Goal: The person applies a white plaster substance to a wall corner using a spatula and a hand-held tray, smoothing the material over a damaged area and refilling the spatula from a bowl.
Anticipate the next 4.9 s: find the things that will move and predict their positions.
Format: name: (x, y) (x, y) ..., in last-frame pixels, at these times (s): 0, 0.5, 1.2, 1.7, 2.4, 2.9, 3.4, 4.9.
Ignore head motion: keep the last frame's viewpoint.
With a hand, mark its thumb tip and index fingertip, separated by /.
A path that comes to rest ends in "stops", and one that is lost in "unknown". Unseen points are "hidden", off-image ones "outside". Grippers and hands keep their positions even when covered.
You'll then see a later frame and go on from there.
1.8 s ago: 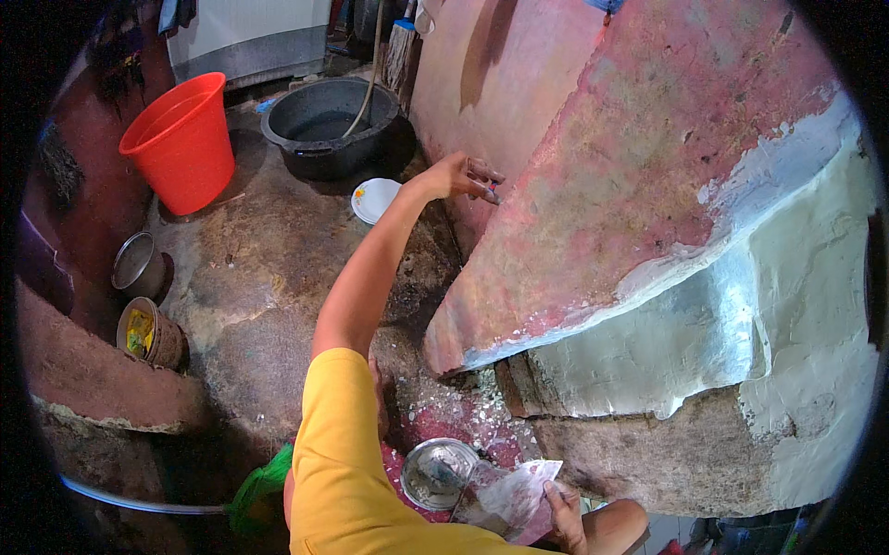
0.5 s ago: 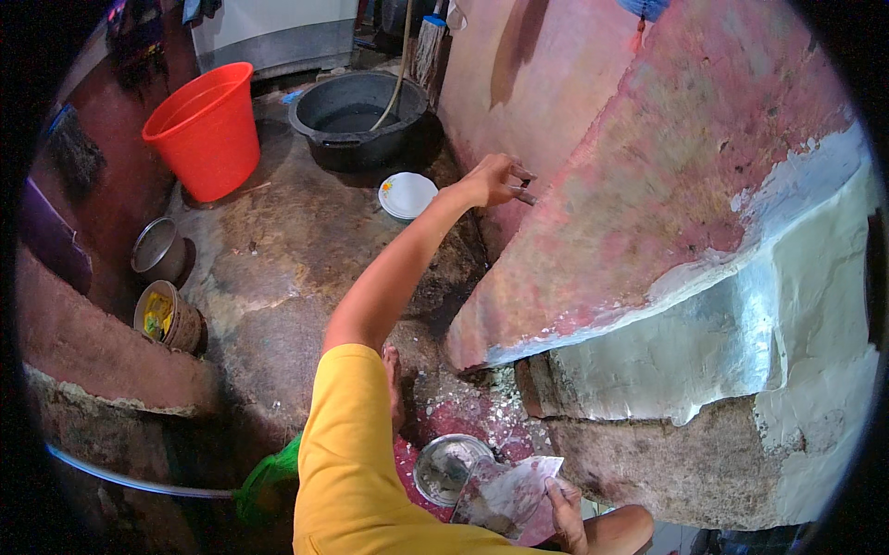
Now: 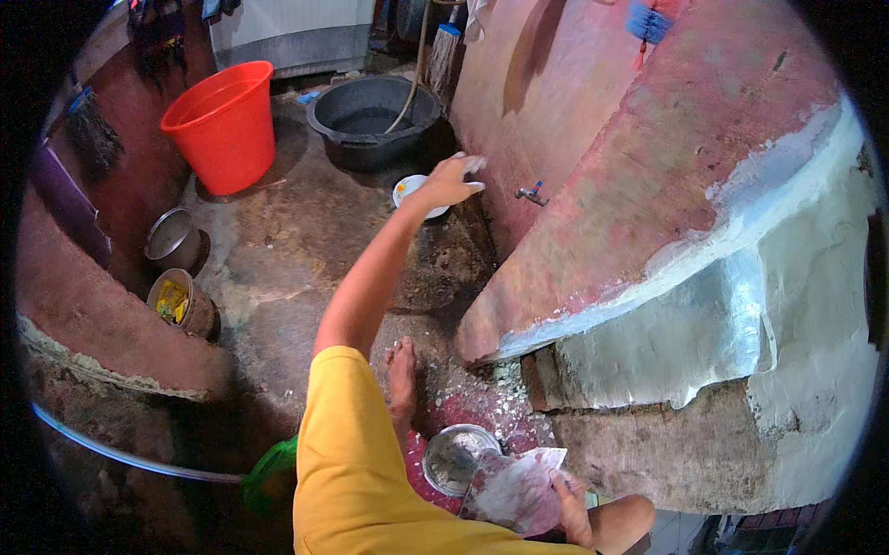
pink plaster-covered tray: (515, 490) (517, 480) (509, 463) (527, 475) (523, 474) (521, 474) (498, 459) (466, 416)
left hand: (481, 189)/(483, 165) (432, 355)/(419, 337) (491, 212)/(496, 185) (537, 197)/(550, 183) (534, 191)/(540, 181) (529, 166)/(531, 152) (466, 428)/(449, 415) (415, 409)/(419, 415)
right hand: (555, 476)/(546, 477) (564, 464)/(555, 458) (553, 448)/(537, 436) (568, 459)/(553, 448) (564, 459)/(552, 448) (564, 460)/(550, 449) (539, 442)/(523, 430) (494, 480)/(497, 471)

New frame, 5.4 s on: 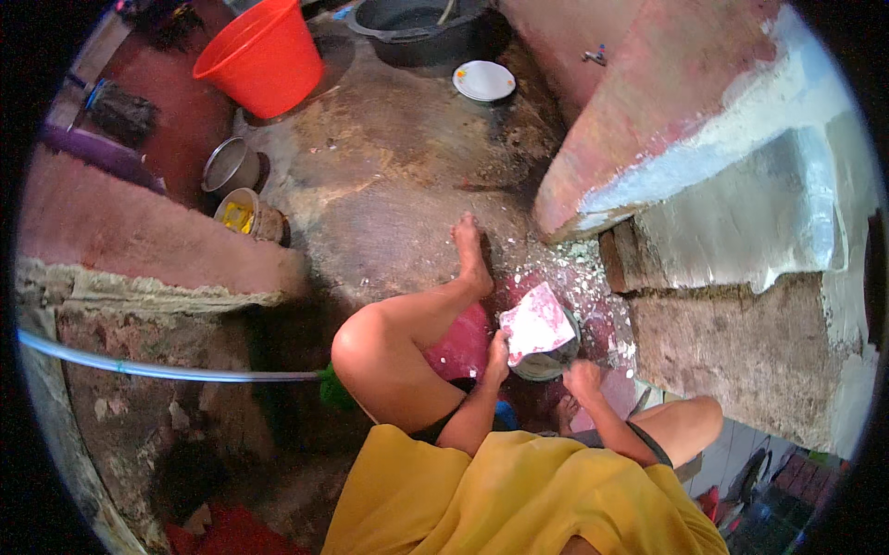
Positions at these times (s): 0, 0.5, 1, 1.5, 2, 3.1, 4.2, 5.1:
pink plaster-covered tray: (536, 323) (523, 294) (521, 298) (523, 305) (521, 302) (547, 310) (580, 310) (579, 312)
teal-handled putty knife: hidden (557, 342) (546, 346) (538, 347) (535, 344) (609, 347) (629, 334) (629, 340)
left hand: (505, 330)/(516, 329) (495, 305)/(507, 300) (494, 307)/(503, 300) (493, 310)/(503, 304) (492, 308)/(501, 301) (503, 294)/(505, 285) (542, 300)/(557, 302) (544, 306)/(559, 288)
right hand: (564, 371)/(571, 366) (561, 351)/(569, 346) (549, 355)/(554, 349) (534, 352)/(537, 355) (535, 342)/(536, 343) (616, 372)/(622, 357) (650, 368)/(655, 353) (649, 374)/(657, 359)

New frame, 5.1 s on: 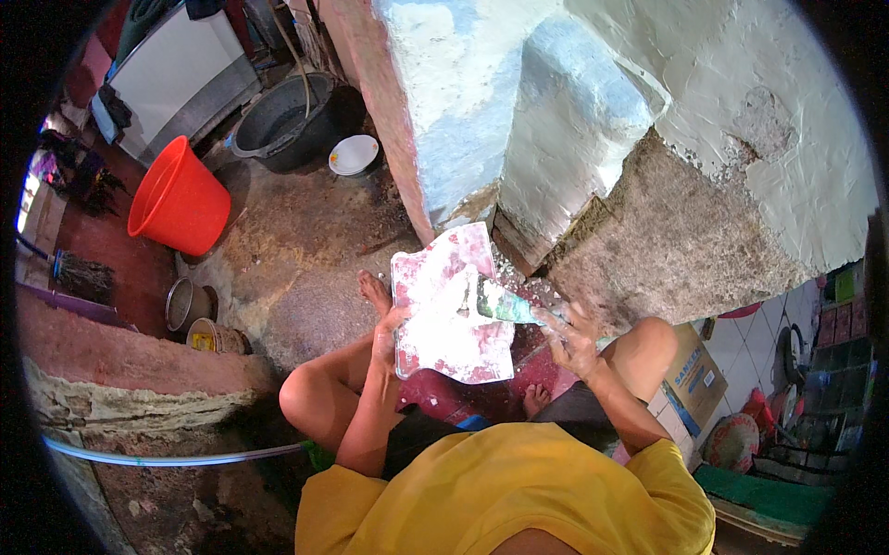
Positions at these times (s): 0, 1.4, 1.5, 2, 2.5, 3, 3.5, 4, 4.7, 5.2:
pink plaster-covered tray: (450, 305) (451, 319) (445, 324) (427, 329) (445, 347) (459, 341) (461, 317) (479, 299) (488, 310) (489, 320)
teal-handled putty knife: (517, 308) (526, 304) (513, 307) (518, 348) (578, 304) (531, 351) (555, 304) (546, 294) (581, 313) (560, 334)
left hand: (409, 312)/(429, 295) (411, 325)/(420, 296) (411, 330)/(424, 302) (397, 334)/(413, 303) (417, 329)/(430, 320) (434, 323)/(448, 309) (425, 313)/(438, 309) (438, 305)/(454, 290) (448, 307)/(463, 298) (455, 316)/(466, 300)
right hand: (548, 328)/(538, 310) (554, 307)/(553, 331) (541, 308)/(545, 333) (550, 347)/(552, 364) (615, 308)/(606, 295) (565, 346)/(552, 336) (586, 320)/(576, 302) (594, 338)/(569, 307) (639, 337)/(622, 319) (612, 362)/(598, 343)

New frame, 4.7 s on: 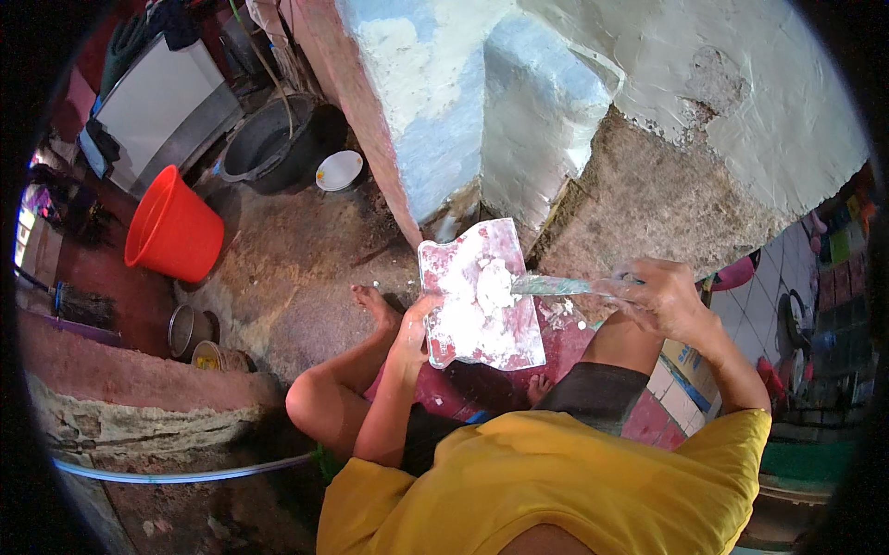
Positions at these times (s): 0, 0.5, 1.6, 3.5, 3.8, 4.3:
pink plaster-covered tray: (479, 298) (482, 309) (482, 297) (669, 217) stops
teal-handled putty knife: (567, 286) (549, 309) (564, 297) (731, 107) (741, 101) (738, 123)
left hand: (440, 299)/(455, 290) (449, 307)/(458, 292) (446, 301)/(461, 297) (662, 235)/(655, 214) (667, 233)/(656, 205) (660, 235)/(653, 212)
right hand: (626, 303)/(607, 286) (603, 330)/(587, 313) (606, 309)/(592, 285) (766, 106)/(781, 93) (778, 94)/(790, 87) (779, 130)/(791, 123)

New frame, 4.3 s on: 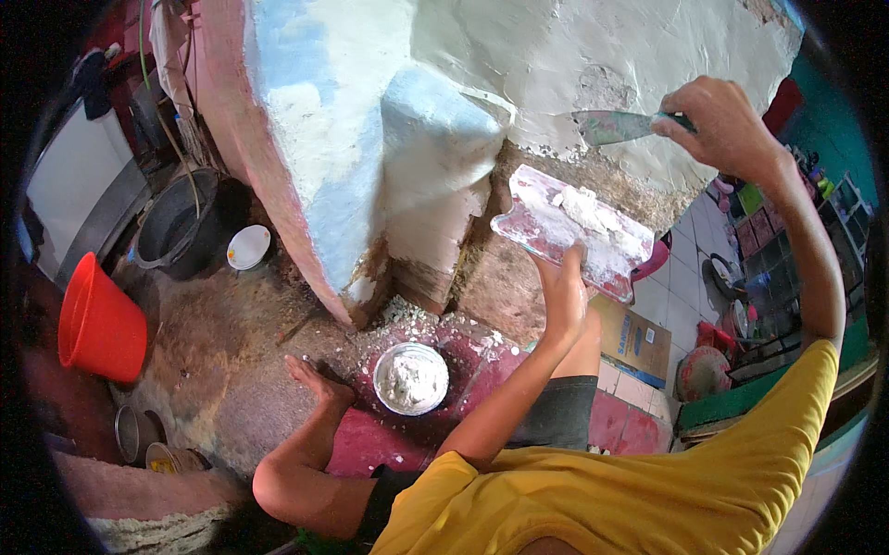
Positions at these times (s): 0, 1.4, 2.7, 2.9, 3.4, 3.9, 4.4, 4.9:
teal-handled putty knife: (626, 126) (632, 123) (642, 120) (624, 124) (604, 114) (610, 128) (654, 117) (650, 125)
left hand: (572, 246)/(561, 228) (572, 248)/(557, 228) (570, 253)/(548, 232) stops
right hand: (667, 121)/(678, 111) (668, 116)/(685, 114) (674, 111)/(687, 102) (666, 123)/(678, 112) (638, 97)/(651, 81) (643, 117)/(655, 100) (688, 118)/(702, 108) (686, 122)/(698, 118)

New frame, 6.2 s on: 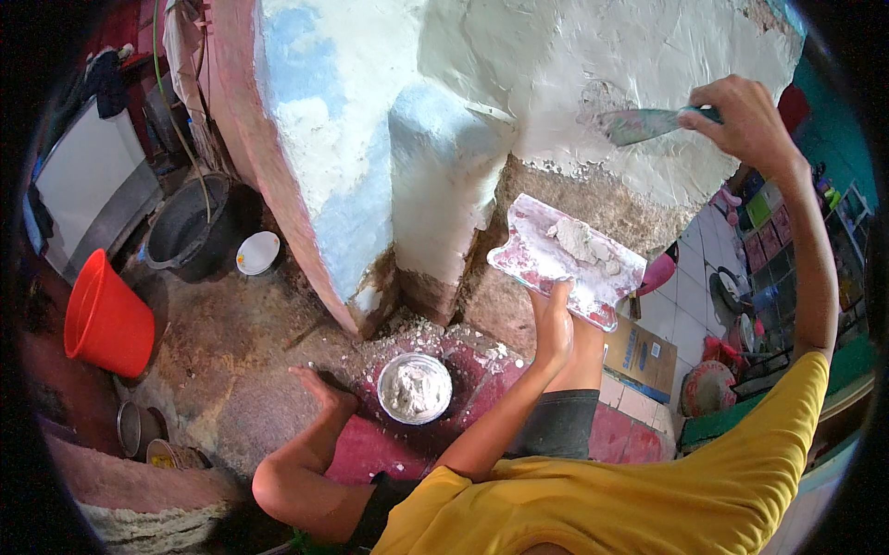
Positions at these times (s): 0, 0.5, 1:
pink plaster-covered tray: (567, 259) (560, 263) (499, 335)
teal-handled putty knife: (653, 123) (658, 122) (551, 312)
left hand: (563, 280)/(559, 265) (556, 295)/(552, 276) (449, 347)/(468, 335)
right hand: (691, 116)/(703, 103) (700, 120)/(711, 110) (585, 302)/(583, 299)

